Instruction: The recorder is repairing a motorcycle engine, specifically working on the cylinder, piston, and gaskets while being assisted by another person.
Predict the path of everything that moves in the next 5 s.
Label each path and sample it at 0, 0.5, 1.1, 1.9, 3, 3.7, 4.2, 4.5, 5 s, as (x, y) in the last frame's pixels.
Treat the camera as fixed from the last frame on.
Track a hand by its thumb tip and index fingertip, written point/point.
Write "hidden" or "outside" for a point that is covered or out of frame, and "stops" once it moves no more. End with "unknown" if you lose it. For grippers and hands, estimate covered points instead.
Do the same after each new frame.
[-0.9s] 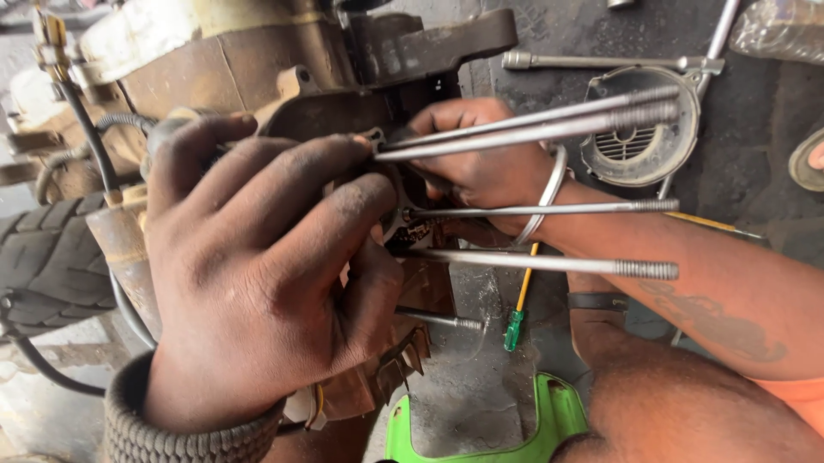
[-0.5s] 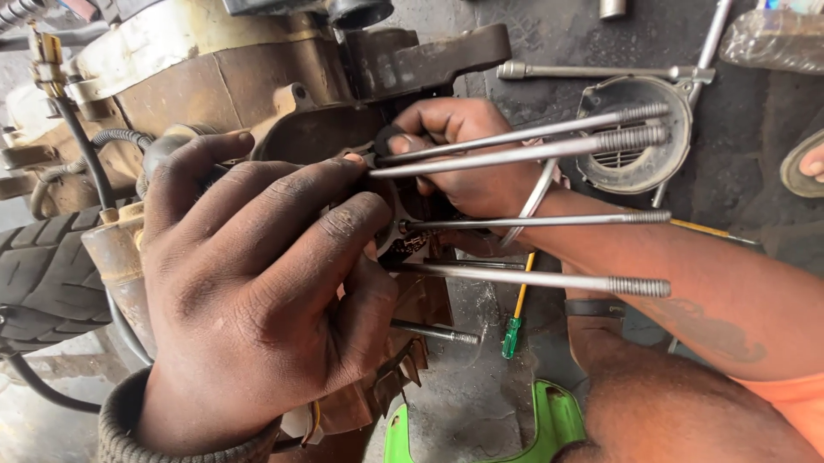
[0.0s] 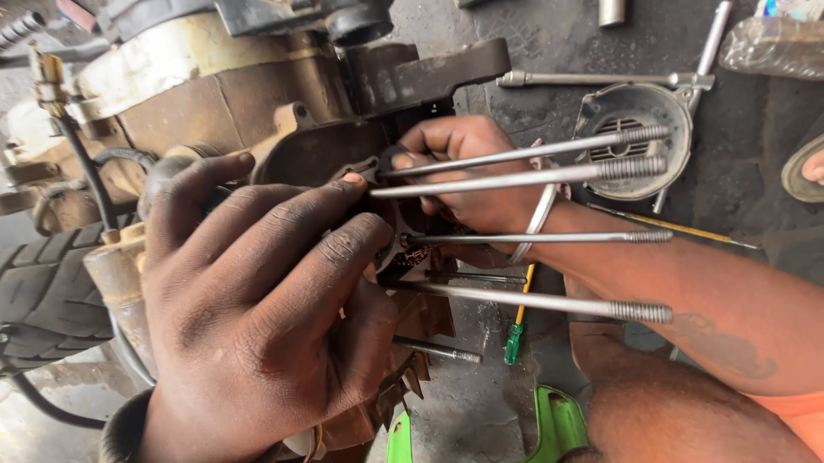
small dark scraper piece: (390, 159) (391, 162) (378, 150) (360, 162) (350, 179) (353, 185) (356, 188) (353, 190) hidden
left hand: (375, 275)/(373, 217) (372, 269)/(379, 217) (372, 261)/(386, 218) (362, 252)/(382, 224) (384, 287)/(383, 238) (375, 280)/(367, 251) (363, 286)/(359, 255) (370, 286)/(364, 252) (366, 281)/(363, 248)
right hand: (394, 163)/(395, 177) (399, 167)/(401, 175) (397, 151)/(393, 141) (376, 159)/(367, 144) (361, 173)/(370, 159) (363, 175)/(373, 154) (366, 188)/(388, 158) (368, 198)/(379, 168) (366, 198)/(379, 170)

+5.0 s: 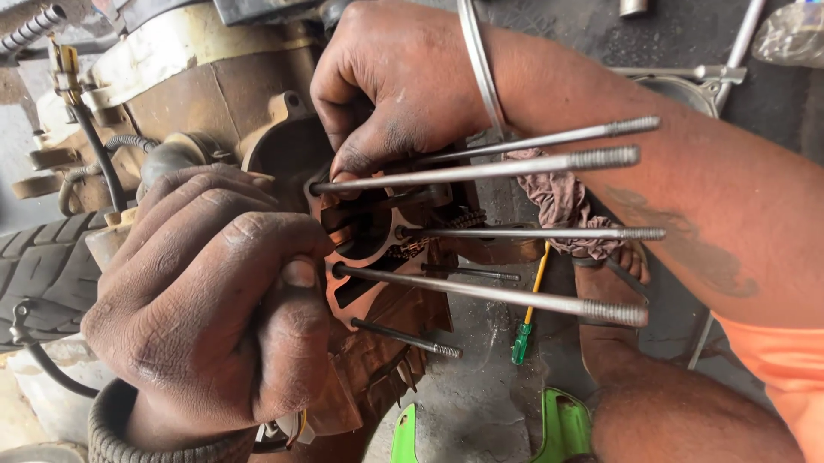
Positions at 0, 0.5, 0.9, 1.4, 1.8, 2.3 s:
left hand: (307, 258)/(308, 223) (300, 243)/(304, 222) (181, 215)/(197, 168) (124, 228)/(171, 190) (141, 223)/(172, 199) (150, 234)/(167, 217)
right hand: (343, 181)/(359, 152) (597, 183)/(594, 165) (581, 230)/(582, 219) (627, 279)/(615, 267) (424, 346)/(404, 340) (374, 143)/(348, 146)

